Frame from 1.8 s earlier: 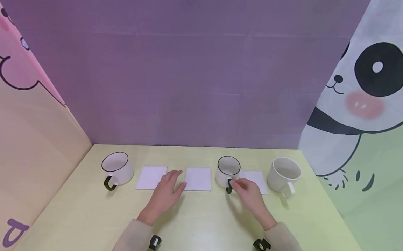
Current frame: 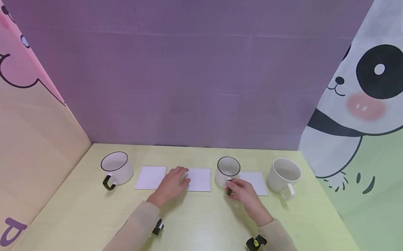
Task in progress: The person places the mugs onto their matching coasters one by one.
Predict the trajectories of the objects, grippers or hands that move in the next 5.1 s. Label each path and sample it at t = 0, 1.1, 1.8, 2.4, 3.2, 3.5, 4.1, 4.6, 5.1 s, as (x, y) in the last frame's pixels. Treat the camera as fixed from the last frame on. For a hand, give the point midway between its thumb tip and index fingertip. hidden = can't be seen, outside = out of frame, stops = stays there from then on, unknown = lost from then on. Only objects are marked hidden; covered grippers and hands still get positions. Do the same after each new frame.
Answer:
small white mug with black rim and handle: (227, 172) (227, 172) (227, 172) (227, 172) (229, 171) (231, 169) (231, 166) (230, 164) (227, 163)
right hand: (221, 182) (220, 182) (220, 182) (221, 182) (222, 181) (224, 178) (225, 176) (224, 173) (222, 172)

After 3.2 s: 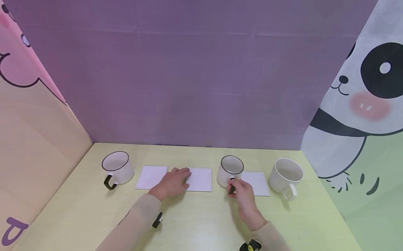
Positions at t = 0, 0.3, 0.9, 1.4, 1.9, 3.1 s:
small white mug with black rim and handle: (230, 172) (233, 169) (233, 166) (232, 164) (228, 163) (222, 161)
right hand: (223, 181) (226, 178) (226, 176) (225, 173) (223, 172) (219, 171)

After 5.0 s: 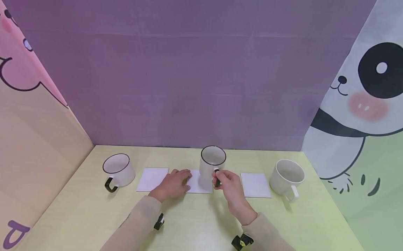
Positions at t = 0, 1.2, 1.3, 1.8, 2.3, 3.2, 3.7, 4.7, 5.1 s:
small white mug with black rim and handle: (213, 164) (208, 163) (208, 163) (207, 164) (206, 165) (203, 166) (202, 167) stops
right hand: (209, 173) (204, 171) (204, 171) (203, 171) (201, 172) (199, 173) (198, 172) (196, 176) (195, 177)

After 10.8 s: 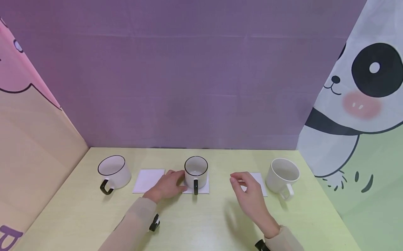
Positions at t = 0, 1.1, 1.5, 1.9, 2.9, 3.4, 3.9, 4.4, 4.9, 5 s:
right hand: (225, 177) (244, 172) (249, 170) (254, 170) (269, 170) (275, 172) (280, 173) (284, 177) (286, 181) (286, 182)

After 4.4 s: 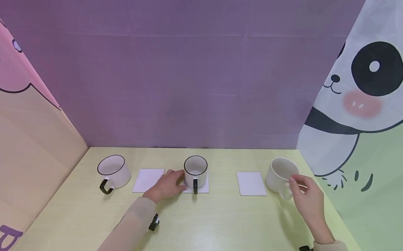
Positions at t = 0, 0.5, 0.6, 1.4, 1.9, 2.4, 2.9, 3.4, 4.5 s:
right hand: (284, 176) (285, 181) (285, 181) (282, 186) (278, 186) stops

